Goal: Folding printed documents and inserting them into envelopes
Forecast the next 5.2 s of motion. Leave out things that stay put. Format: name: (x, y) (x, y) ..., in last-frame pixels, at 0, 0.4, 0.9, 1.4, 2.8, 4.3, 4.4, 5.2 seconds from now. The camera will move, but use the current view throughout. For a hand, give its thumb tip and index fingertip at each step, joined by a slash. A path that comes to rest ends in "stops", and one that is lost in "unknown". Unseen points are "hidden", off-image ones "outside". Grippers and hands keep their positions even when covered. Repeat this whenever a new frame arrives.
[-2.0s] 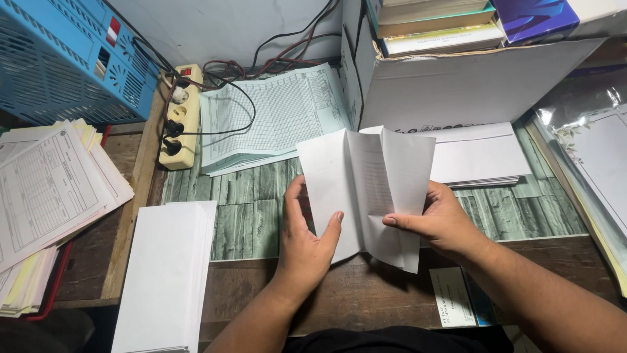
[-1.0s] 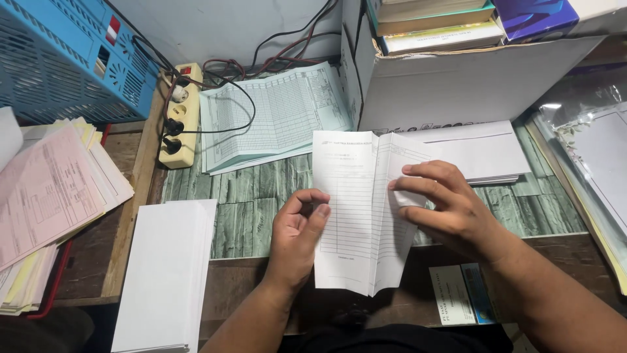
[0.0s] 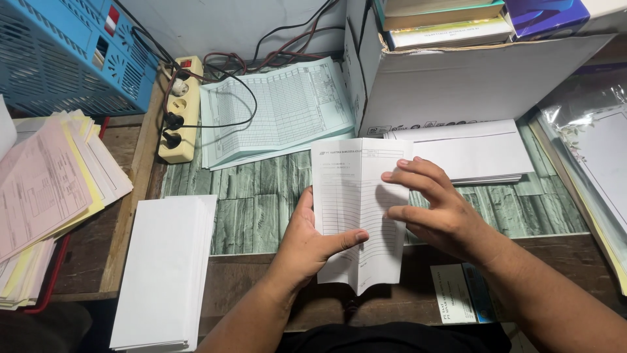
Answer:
white printed form: (361, 214) (360, 206) (359, 206) (341, 205) (344, 196) (364, 192) (366, 208) (363, 260)
left hand: (368, 233)/(341, 191) (363, 231)/(335, 188) (365, 230)/(337, 189) (366, 235)/(335, 192) (360, 218)/(319, 184) (298, 226)/(263, 190) (300, 235)/(265, 193) (328, 287)/(339, 265)
right hand: (396, 215)/(392, 216) (397, 209)/(418, 165) (402, 209)/(407, 189) (426, 225)/(395, 202) (368, 263)/(368, 196) (447, 204)/(451, 182) (444, 219)/(445, 198) (431, 258)/(407, 210)

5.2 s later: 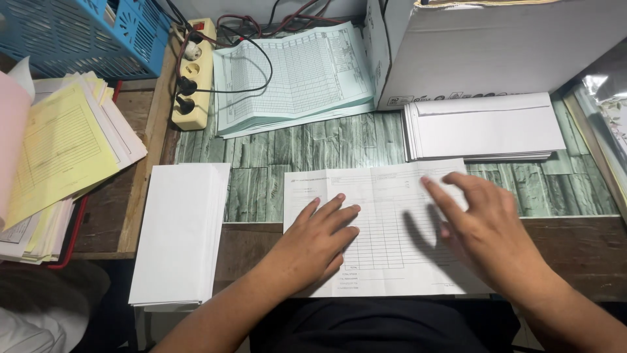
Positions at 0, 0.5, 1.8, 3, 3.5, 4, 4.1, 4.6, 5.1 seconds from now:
white printed form: (377, 231) (373, 232) (375, 232) (370, 233) (365, 226) (375, 234) stops
left hand: (341, 256)/(353, 236) (349, 251)/(365, 218) (350, 253)/(355, 210) (350, 253)/(356, 210) (341, 247)/(342, 204) (359, 265)/(363, 206) (359, 265)/(364, 207) (354, 257)/(371, 206) (363, 260)/(326, 189)
right hand: (448, 232)/(427, 181) (393, 255)/(385, 208) (398, 232)/(413, 184) (411, 266)/(414, 225) (416, 267)/(409, 220) (397, 252)/(400, 209) (392, 251)/(396, 210) (392, 255)/(382, 203) (411, 260)/(434, 191)

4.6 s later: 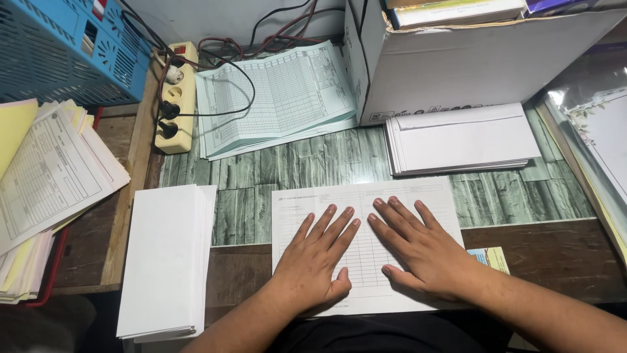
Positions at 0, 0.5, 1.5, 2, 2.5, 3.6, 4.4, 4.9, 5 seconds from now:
white printed form: (365, 247) (364, 245) (366, 244) (365, 252) (345, 240) (256, 140) (273, 127) (273, 106) (272, 101)
left hand: (345, 274)/(358, 221) (355, 275)/(313, 207) (347, 280)/(303, 217) (319, 327)/(331, 274) (284, 289)/(291, 273) (219, 214)/(230, 170) (219, 179)/(232, 154) (224, 152)/(230, 131) (227, 153)/(228, 130)
right hand: (382, 269)/(369, 218) (402, 273)/(419, 204) (407, 270)/(419, 201) (454, 322)/(399, 276) (401, 344)/(370, 265) (337, 150)/(314, 147) (336, 141)/(309, 130) (326, 135)/(307, 113) (324, 132)/(311, 121)

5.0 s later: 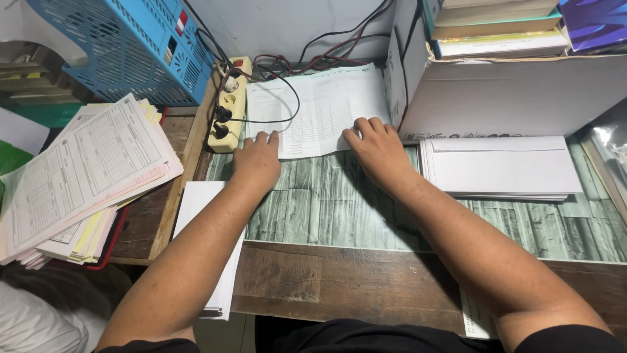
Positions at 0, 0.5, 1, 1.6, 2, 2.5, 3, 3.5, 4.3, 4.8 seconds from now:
white envelope: (204, 226) (204, 226) (203, 241) (254, 228) (393, 252) (391, 245) (391, 248) (389, 249) (399, 187) (409, 197)
stack of white envelopes: (208, 237) (208, 237) (208, 237) (208, 237) (208, 237) (213, 237) (218, 203) (219, 200) (224, 201) (224, 201)
left hand: (271, 156)/(273, 135) (288, 203)/(280, 172) (226, 256)/(170, 237) (228, 253)/(228, 237) (315, 274)/(300, 219) (237, 284)/(189, 259) (238, 251)/(197, 223) (244, 242)/(199, 224) (407, 207)/(363, 158) (365, 188)/(369, 169)
right hand: (361, 145)/(350, 134) (346, 157)/(346, 135) (331, 193)/(327, 176) (336, 203)/(319, 203) (422, 240)/(396, 213) (417, 229)/(391, 210) (419, 227)/(391, 213) (416, 230)/(390, 212) (419, 217)/(420, 201) (422, 207)/(417, 197)

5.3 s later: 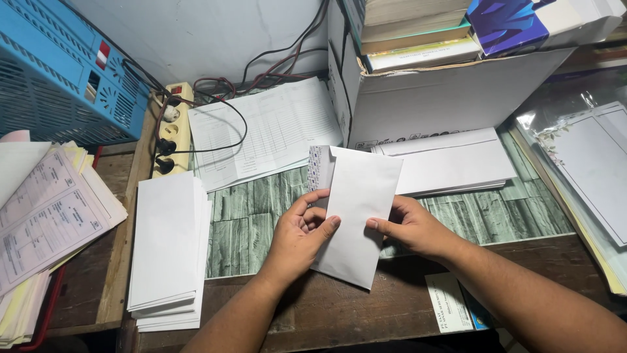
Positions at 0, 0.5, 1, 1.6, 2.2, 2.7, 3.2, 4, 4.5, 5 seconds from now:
white envelope: (358, 216) (365, 212) (364, 209) (342, 251) (449, 152) (468, 150) (442, 158) stops
pale green printed form: hidden (318, 203) (318, 255) (292, 293) (328, 244) (329, 244) (329, 242) (339, 229) (356, 198) (354, 271)
left hand: (337, 219)/(328, 193) (305, 194)/(308, 191) (327, 219)/(333, 211) (339, 222)/(337, 237) (329, 214)/(331, 229) (330, 215)/(332, 228) (330, 217)/(333, 227) (358, 248)/(326, 214) (306, 224)/(315, 215) (272, 282)/(271, 286)
right hand: (366, 221)/(363, 214) (378, 218)/(374, 213) (377, 205)/(376, 194) (377, 222)/(365, 215) (497, 161)/(491, 148) (516, 155)/(501, 138) (495, 183)/(477, 158) (360, 227)/(355, 219) (394, 216)/(391, 200) (441, 271)/(425, 276)

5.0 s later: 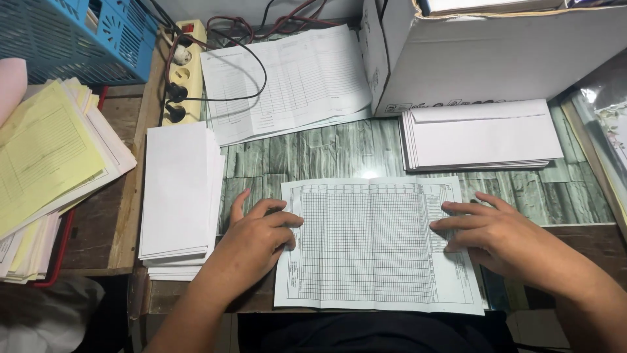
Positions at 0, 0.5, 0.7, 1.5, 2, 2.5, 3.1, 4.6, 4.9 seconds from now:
left hand: (288, 248)/(286, 252) (355, 242)/(323, 200) (359, 273)/(381, 228) (338, 273)/(321, 202) (396, 290)/(374, 200) (376, 281)/(365, 204) (343, 280)/(326, 208) (380, 283)/(366, 211) (378, 283)/(367, 211)
right hand: (466, 253)/(448, 256) (394, 240)/(416, 212) (401, 239)/(378, 215) (410, 271)/(422, 204) (369, 262)/(372, 199) (382, 269)/(385, 202) (394, 267)/(398, 201) (389, 277)/(385, 220) (433, 252)/(448, 236)

